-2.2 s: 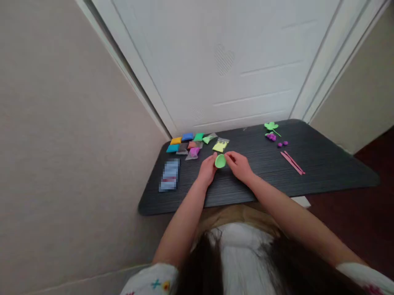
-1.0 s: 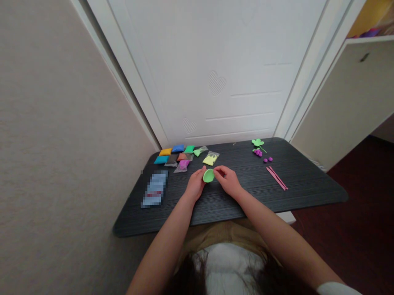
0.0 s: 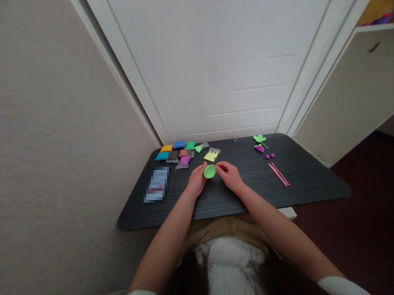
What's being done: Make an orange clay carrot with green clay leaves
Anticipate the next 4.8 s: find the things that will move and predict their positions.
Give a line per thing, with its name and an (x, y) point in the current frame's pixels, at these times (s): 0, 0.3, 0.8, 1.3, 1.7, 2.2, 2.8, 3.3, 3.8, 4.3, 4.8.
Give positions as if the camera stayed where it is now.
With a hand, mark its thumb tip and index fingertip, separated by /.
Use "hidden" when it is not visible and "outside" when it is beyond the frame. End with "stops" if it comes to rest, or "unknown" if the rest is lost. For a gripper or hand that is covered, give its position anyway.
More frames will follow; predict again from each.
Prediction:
light green clay piece: (210, 171) (211, 172) (211, 173) (212, 173) (212, 172) (208, 174) (202, 172) (197, 174) (198, 173) (197, 174) (202, 170)
left hand: (207, 164)/(210, 167) (208, 165)/(210, 168) (207, 164)/(211, 168) (207, 164)/(212, 168) (208, 165)/(212, 168) (205, 164)/(208, 169) (199, 163)/(204, 166) (196, 164)/(198, 166) (198, 166)/(198, 165) (196, 165)/(197, 165) (196, 163)/(203, 164)
right hand: (218, 168)/(215, 168) (218, 168)/(215, 169) (217, 168)/(214, 168) (216, 168)/(214, 168) (217, 169)/(215, 169) (213, 174)/(212, 173) (213, 173)/(213, 178) (215, 171)/(214, 175) (215, 171)/(214, 175) (215, 171)/(214, 176) (212, 175)/(211, 173)

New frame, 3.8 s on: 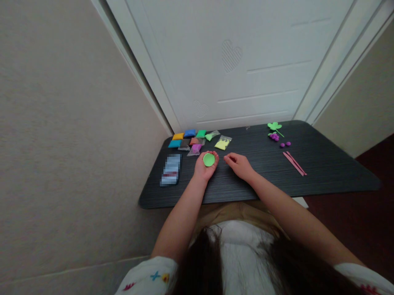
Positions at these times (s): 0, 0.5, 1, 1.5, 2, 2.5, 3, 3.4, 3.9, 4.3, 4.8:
light green clay piece: (209, 160) (208, 160) (213, 157) (227, 153) (226, 156) (221, 153) (225, 152) stops
left hand: (208, 153)/(209, 152) (207, 152)/(208, 152) (207, 150)/(214, 151) (217, 153)/(222, 151) (219, 154)/(223, 153) (214, 151)/(218, 150) (219, 156)/(220, 154) stops
right hand: (226, 158)/(225, 162) (226, 158)/(225, 163) (223, 161)/(221, 160) (232, 150)/(229, 152) (231, 152)/(228, 154) (229, 154)/(228, 155) (233, 150)/(231, 151) (233, 149)/(231, 151) (232, 151)/(229, 153) stops

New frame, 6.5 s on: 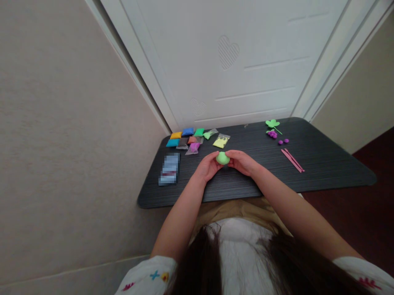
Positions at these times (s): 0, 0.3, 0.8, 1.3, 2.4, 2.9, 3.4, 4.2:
light green clay piece: (223, 158) (224, 159) (223, 158) (222, 155) (219, 146) (221, 149) (224, 152) (226, 154)
left hand: (218, 154)/(220, 154) (219, 154)/(220, 155) (218, 153)/(219, 154) (216, 152)/(220, 149) (199, 147)/(213, 143) (202, 146)/(216, 143) (219, 152)/(218, 145) (222, 155)/(222, 149)
right hand: (227, 154)/(226, 156) (227, 154)/(226, 157) (226, 154)/(226, 158) (228, 150)/(227, 154) (234, 146)/(231, 147) (231, 148)/(228, 151) (230, 149)/(229, 152) (228, 150)/(228, 155)

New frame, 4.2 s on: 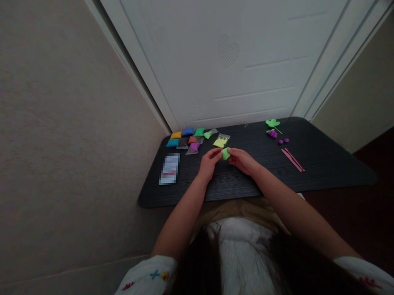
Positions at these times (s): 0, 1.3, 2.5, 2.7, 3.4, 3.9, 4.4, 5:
light green clay piece: (226, 154) (212, 149) (223, 158) (223, 159) (226, 153) stops
left hand: (222, 155)/(221, 149) (207, 147)/(209, 146) (219, 151)/(223, 153) (220, 152)/(223, 154) (220, 153)/(223, 149) (221, 153)/(224, 150) (221, 153)/(223, 150) (224, 156)/(224, 148)
right hand: (228, 150)/(228, 154) (230, 148)/(226, 150) (222, 158)/(221, 153) (222, 159)/(221, 155) (226, 154)/(223, 152) stops

